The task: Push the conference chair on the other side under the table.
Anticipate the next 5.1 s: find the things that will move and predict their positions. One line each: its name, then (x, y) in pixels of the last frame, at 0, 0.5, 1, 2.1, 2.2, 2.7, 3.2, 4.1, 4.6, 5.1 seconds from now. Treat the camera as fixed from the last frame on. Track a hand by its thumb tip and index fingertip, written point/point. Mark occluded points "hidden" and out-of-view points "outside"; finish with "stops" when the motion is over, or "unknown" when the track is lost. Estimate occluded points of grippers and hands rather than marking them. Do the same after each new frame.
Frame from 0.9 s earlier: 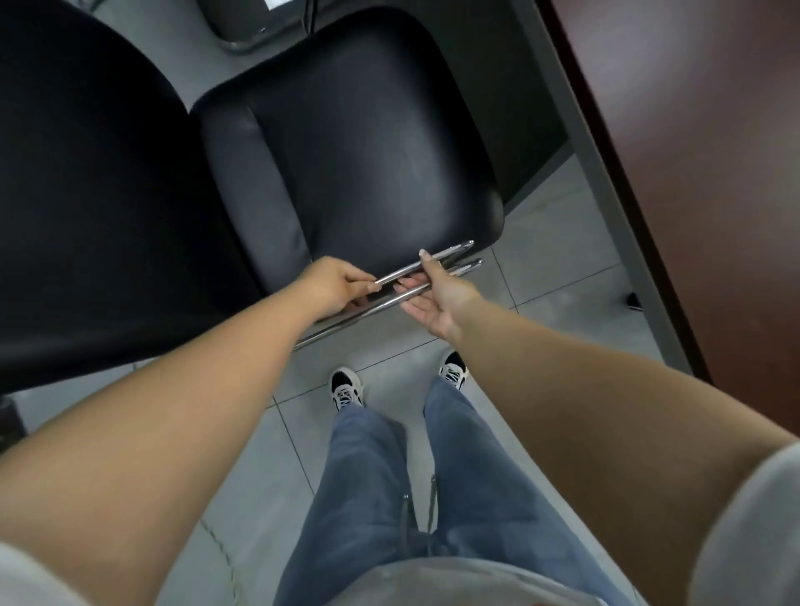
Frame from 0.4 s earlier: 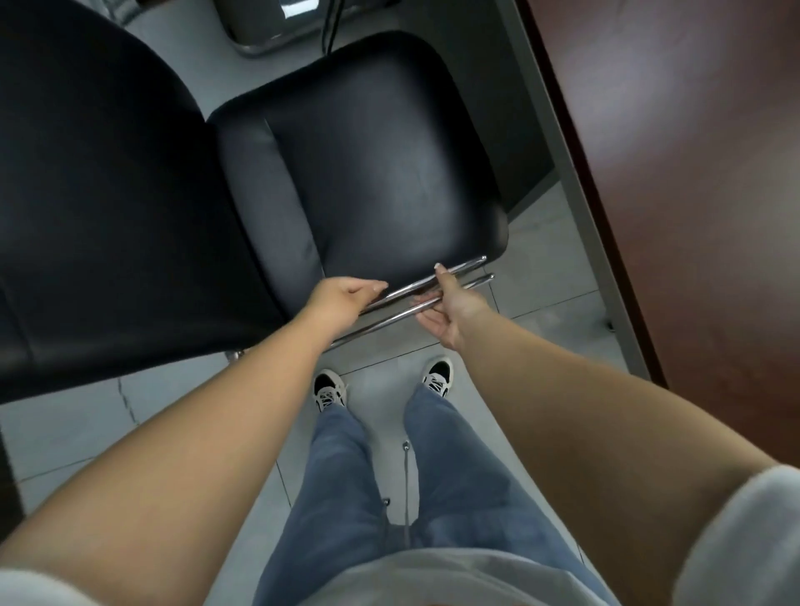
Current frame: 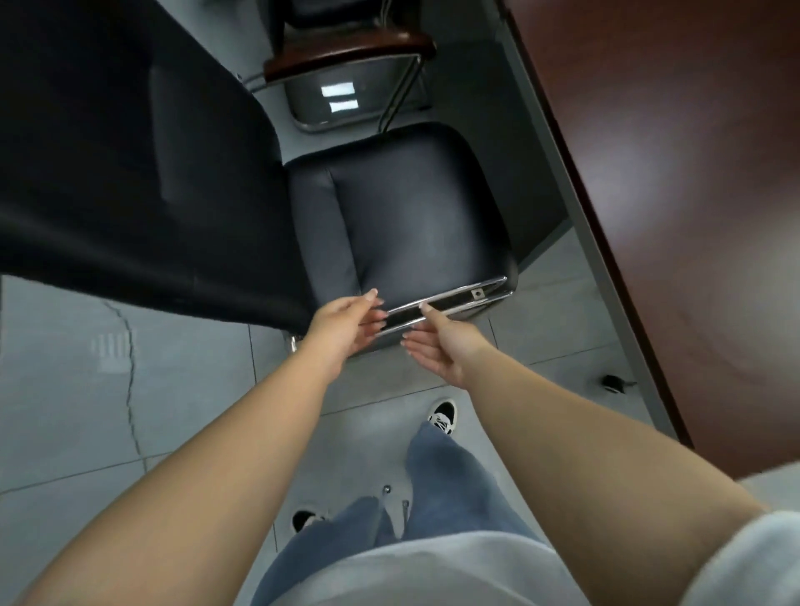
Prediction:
black conference chair with one wooden armrest: (319, 237) (319, 237) (319, 237) (319, 237) (319, 237) (319, 237) (319, 237) (327, 171) (331, 127) (308, 124)
left hand: (374, 291)/(382, 302) (42, 463)/(59, 469) outside outside outside outside outside (399, 23)/(389, 36) outside/(402, 9) outside
right hand: (418, 305)/(407, 327) (110, 437)/(111, 462) outside outside outside outside (349, 4)/(335, 11) (367, 24)/(333, 38) outside/(354, 30) outside

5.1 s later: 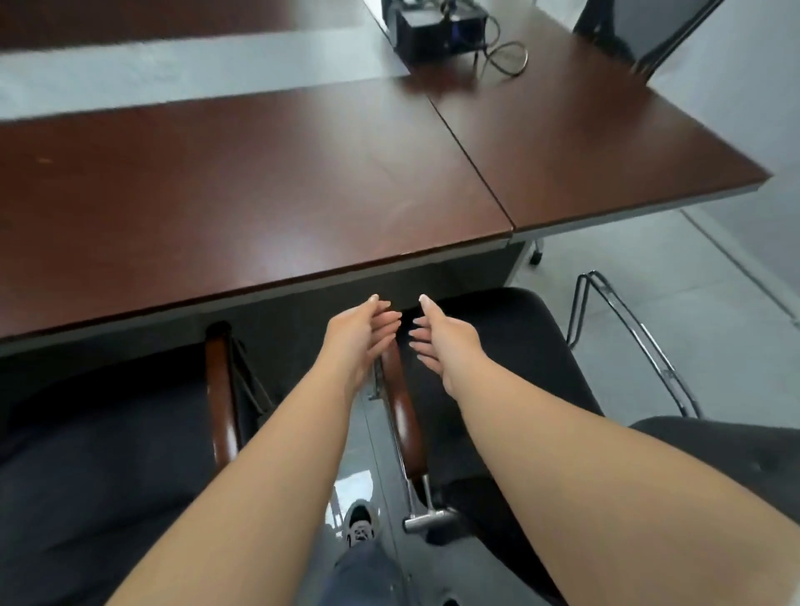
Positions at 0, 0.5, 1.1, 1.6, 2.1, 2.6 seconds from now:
black conference chair with one wooden armrest: (550, 431) (550, 431) (550, 431) (568, 417) (571, 396) (570, 408)
left hand: (375, 297)/(392, 303) (497, 351)/(518, 359) outside outside outside outside
right hand: (417, 301)/(408, 322) (612, 271)/(571, 323) outside outside outside outside

